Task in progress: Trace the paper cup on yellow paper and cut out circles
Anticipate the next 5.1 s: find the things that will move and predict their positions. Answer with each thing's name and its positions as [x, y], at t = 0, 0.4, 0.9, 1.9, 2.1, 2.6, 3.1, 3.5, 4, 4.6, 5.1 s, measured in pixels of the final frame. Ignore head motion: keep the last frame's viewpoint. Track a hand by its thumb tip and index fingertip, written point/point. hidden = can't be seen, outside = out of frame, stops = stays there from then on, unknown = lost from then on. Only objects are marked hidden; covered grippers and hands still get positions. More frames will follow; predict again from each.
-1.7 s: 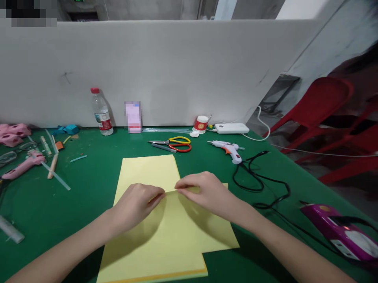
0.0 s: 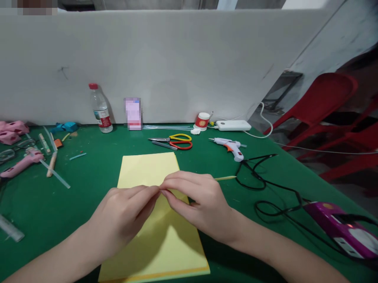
yellow paper sheet: [172, 200] [167, 193] [166, 191] [168, 179] [178, 177] [174, 172] [179, 185] [178, 193] [189, 222] [164, 194] [177, 217]
left hand: [154, 199]/[159, 198] [146, 193]/[152, 191] [141, 184]/[147, 183] [134, 162]/[135, 163] [121, 151]/[124, 153] [156, 225]/[171, 231] [181, 263]/[196, 255] [164, 232]/[180, 221] [183, 235]/[161, 228] [154, 141]/[150, 137] [194, 203]/[194, 180]
right hand: [167, 189]/[159, 194] [195, 166]/[191, 171] [213, 159]/[209, 142] [201, 181]/[190, 183] [215, 173]/[205, 177] [203, 157]/[201, 158] [202, 162]/[199, 162] [201, 165]/[198, 163] [196, 167]/[188, 172] [194, 201]/[178, 189] [204, 195]/[201, 203]

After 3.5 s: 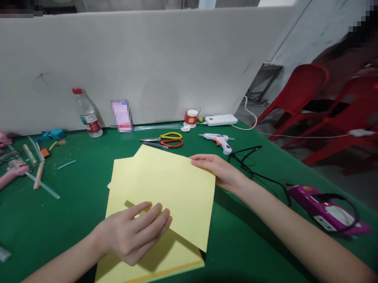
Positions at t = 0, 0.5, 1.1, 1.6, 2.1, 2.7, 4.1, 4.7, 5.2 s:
yellow paper sheet: [168, 193] [178, 221] [151, 196] [164, 218] [169, 248] [175, 219] [158, 222] [167, 222] [172, 203]
left hand: [153, 234]/[170, 221] [171, 235]/[151, 230] [139, 144]/[135, 140] [180, 202]/[180, 179] [198, 209]/[184, 225] [147, 204]/[130, 221] [128, 202]/[132, 209] [134, 191]/[140, 193] [167, 238]/[180, 228]
right hand: [188, 163]/[185, 161] [183, 166]/[177, 172] [182, 199]/[166, 189] [187, 193]/[186, 202] [204, 199]/[199, 206] [190, 173]/[182, 169] [189, 166]/[182, 165] [185, 189]/[178, 198] [177, 171]/[175, 176]

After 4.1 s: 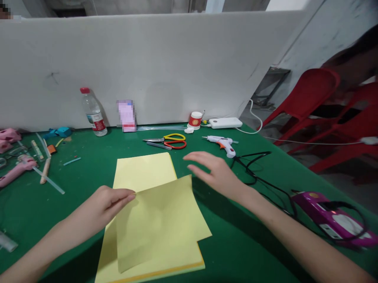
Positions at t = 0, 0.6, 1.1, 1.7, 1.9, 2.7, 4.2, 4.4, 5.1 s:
yellow paper sheet: [161, 220] [169, 221] [175, 203] [165, 204] [172, 224] [167, 225] [169, 221] [168, 219] [165, 216]
left hand: [132, 199]/[135, 206] [138, 189]/[143, 192] [169, 236]/[182, 227] [164, 198]/[144, 212] [156, 185]/[145, 203] [153, 179]/[155, 180] [162, 186]/[163, 193] [163, 185]/[168, 192] [167, 184]/[170, 194]
right hand: [192, 167]/[185, 165] [188, 189]/[181, 198] [180, 171]/[178, 176] [186, 197]/[183, 164] [191, 186]/[182, 167] [184, 189]/[189, 193] [172, 183]/[173, 194] [175, 185]/[173, 195] [172, 186]/[174, 197]

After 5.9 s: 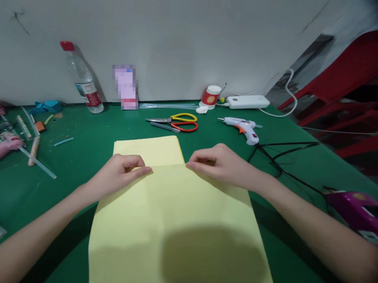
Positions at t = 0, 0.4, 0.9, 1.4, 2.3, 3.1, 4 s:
yellow paper sheet: [176, 224] [177, 223] [182, 222] [173, 190] [171, 191] [195, 176] [207, 162]
left hand: [151, 170]/[139, 180] [139, 164]/[130, 174] [129, 182]/[127, 179] [121, 172]/[120, 179] [114, 168]/[110, 182] [126, 175]/[127, 172] [123, 175]/[120, 167]
right hand: [187, 166]/[195, 175] [182, 161]/[186, 169] [203, 164]/[204, 165] [218, 155]/[211, 162] [230, 161]/[231, 177] [220, 162]/[221, 169] [232, 159]/[229, 171]

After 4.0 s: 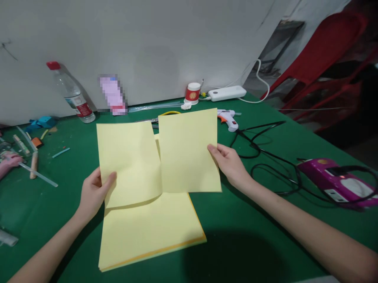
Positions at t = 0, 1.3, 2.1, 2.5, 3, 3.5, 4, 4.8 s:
yellow paper sheet: [189, 152] [203, 142] [166, 176] [154, 176] [141, 166] [140, 142] [148, 156] [160, 176]
yellow paper half sheet: [130, 164] hidden [158, 182] [163, 188] [169, 197] [169, 197] [169, 197] hidden
right hand: [208, 146]/[209, 157] [219, 139]/[222, 151] [185, 163]/[178, 163] [172, 170]/[176, 179] [168, 157]/[167, 145] [166, 160]/[166, 172] [181, 163]/[169, 135] [188, 160]/[184, 173]

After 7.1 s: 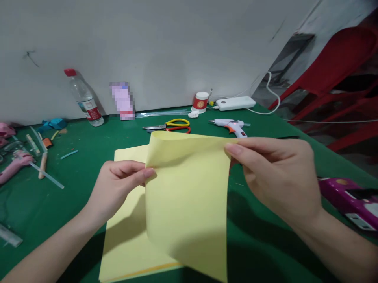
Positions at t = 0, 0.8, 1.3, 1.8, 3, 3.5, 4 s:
yellow paper sheet: [188, 197] [171, 258] [169, 252] [173, 246] [173, 213] [170, 229] [182, 229]
left hand: [151, 171]/[150, 174] [174, 227]/[155, 229] [172, 217]/[153, 219] [178, 199]/[154, 211] [166, 203]/[169, 203] [161, 207]/[172, 204] [153, 187]/[172, 191]
right hand: [223, 150]/[219, 158] [175, 214]/[188, 229] [184, 194]/[184, 200] [171, 188]/[169, 195] [188, 193]/[179, 201] [190, 207]/[185, 217] [195, 194]/[195, 200]

